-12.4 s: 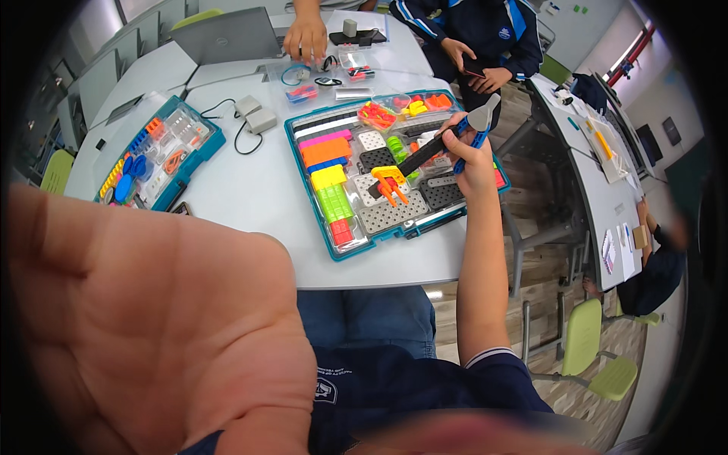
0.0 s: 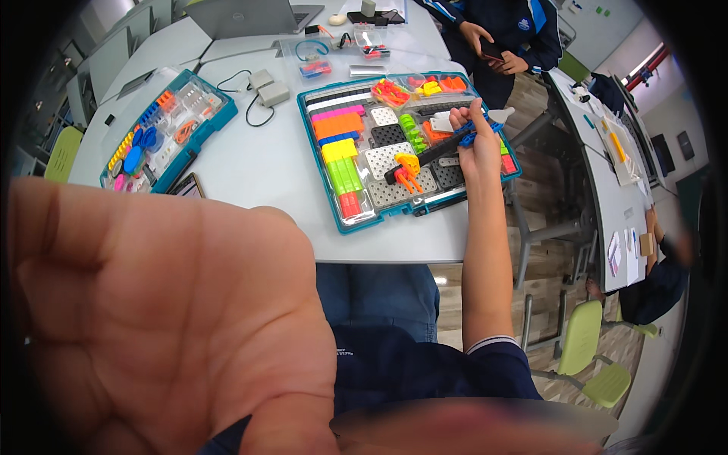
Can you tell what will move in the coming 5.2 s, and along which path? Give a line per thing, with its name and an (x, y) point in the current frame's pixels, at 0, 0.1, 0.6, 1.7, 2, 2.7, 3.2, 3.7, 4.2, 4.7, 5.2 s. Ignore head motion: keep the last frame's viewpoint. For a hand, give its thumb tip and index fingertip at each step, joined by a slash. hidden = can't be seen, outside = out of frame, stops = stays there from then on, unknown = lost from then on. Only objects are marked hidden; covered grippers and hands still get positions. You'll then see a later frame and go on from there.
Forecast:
black perforated strip assembly with yellow and orange parts: (427, 157) (426, 156) (425, 148) (418, 151) (419, 152) (417, 151) (413, 153) (415, 153) (416, 152) (423, 140) (410, 119)
blue-handled pliers with gray jaws: (487, 124) (487, 124) (487, 120) (481, 116) (481, 115) (480, 113) (478, 112) (477, 112) (478, 114) (484, 123) (471, 103)
right hand: (478, 100)/(469, 107) (477, 99)/(469, 106) (476, 94)/(467, 101) (464, 91)/(458, 100) (462, 94)/(459, 103) (463, 93)/(456, 103) (457, 93)/(449, 103) (456, 93)/(449, 102) (461, 95)/(455, 102) (485, 95)/(469, 100) (478, 71)/(451, 74)

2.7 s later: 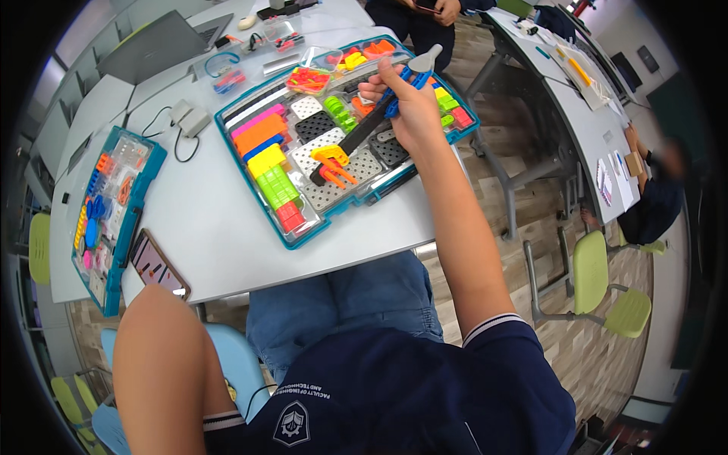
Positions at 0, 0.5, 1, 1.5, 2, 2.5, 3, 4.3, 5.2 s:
black perforated strip assembly with yellow and orange parts: (354, 139) (350, 141) (352, 141) (354, 139) (358, 124) (338, 106) (293, 66) (293, 64) (308, 81)
blue-handled pliers with gray jaws: (413, 75) (411, 74) (410, 75) (412, 77) (424, 84) (402, 67) (413, 53) (378, 51) (400, 44)
left hand: outside outside outside (291, 334)/(298, 292) (342, 176)/(330, 135) (313, 144)/(309, 114) (285, 104)/(280, 89) (275, 102)/(270, 83) (280, 105)/(281, 90)
right hand: (386, 58)/(383, 72) (379, 61)/(376, 75) (378, 61)/(375, 73) (386, 62)/(383, 72) (416, 53)/(401, 65) (399, 30)/(373, 43) (410, 24)/(391, 37) (365, 40)/(354, 49) (401, 27)/(387, 25)

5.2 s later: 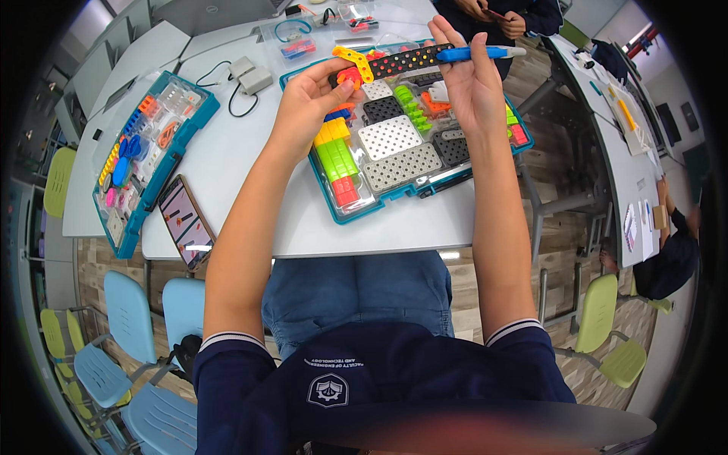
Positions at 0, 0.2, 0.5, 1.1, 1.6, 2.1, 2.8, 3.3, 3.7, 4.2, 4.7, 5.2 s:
black perforated strip assembly with yellow and orange parts: (386, 65) (387, 65) (389, 64) (385, 56) (383, 50) (380, 51) (375, 49) (344, 39) (357, 43) (375, 41) (378, 41) (399, 78)
blue-handled pliers with gray jaws: (479, 52) (481, 53) (482, 52) (452, 55) (437, 58) (436, 58) (444, 55) (484, 59) (477, 67) stops
left hand: (354, 81)/(355, 67) (355, 83)/(354, 67) (353, 84)/(354, 65) (353, 83)/(350, 62) (363, 91)/(355, 60) (377, 99)/(365, 57) (371, 91)/(359, 57) (345, 73)/(330, 42) (356, 83)/(341, 47) (363, 84)/(351, 51) (364, 88)/(355, 53) (360, 102)/(363, 71)
right hand: (484, 36)/(469, 32) (478, 36)/(474, 35) (472, 37)/(475, 36) (453, 45)/(434, 43) (431, 51)/(420, 45) (427, 51)/(419, 46) (430, 47)/(425, 47) (481, 40)/(470, 41) (474, 42)/(466, 45) (471, 41)/(460, 45) stops

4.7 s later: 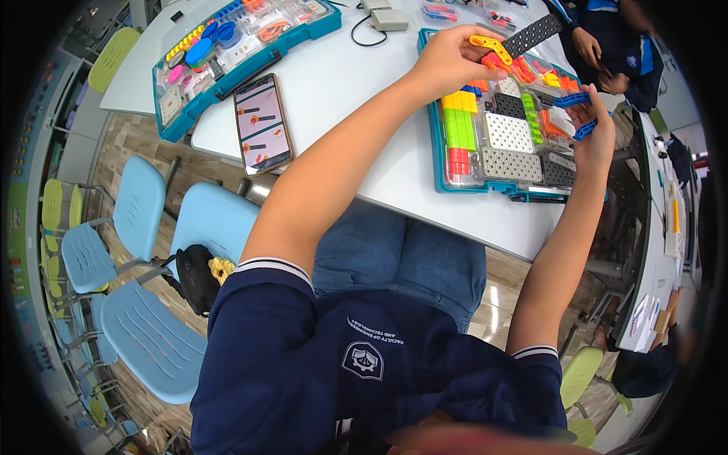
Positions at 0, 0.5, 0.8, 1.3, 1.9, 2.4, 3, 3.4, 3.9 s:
black perforated strip assembly with yellow and orange parts: (515, 44) (520, 85) (522, 85) (522, 85) (522, 85) (534, 90) (521, 88) stops
blue-handled pliers with gray jaws: (586, 111) (588, 110) (587, 110) (585, 107) (587, 109) (599, 115) (600, 123) stops
left hand: (501, 80)/(503, 45) (491, 89)/(504, 64) (423, 109)/(372, 73) (374, 79)/(311, 60) (519, 39)/(496, 4) (534, 92)/(519, 76) outside (237, 5)/(248, 3) (243, 2)/outside
right hand: (592, 87)/(581, 86) (593, 88)/(582, 87) (592, 88)/(582, 87) (587, 87)/(579, 84) (588, 86)/(580, 85) (597, 90)/(588, 91) (596, 91)/(594, 98) stops

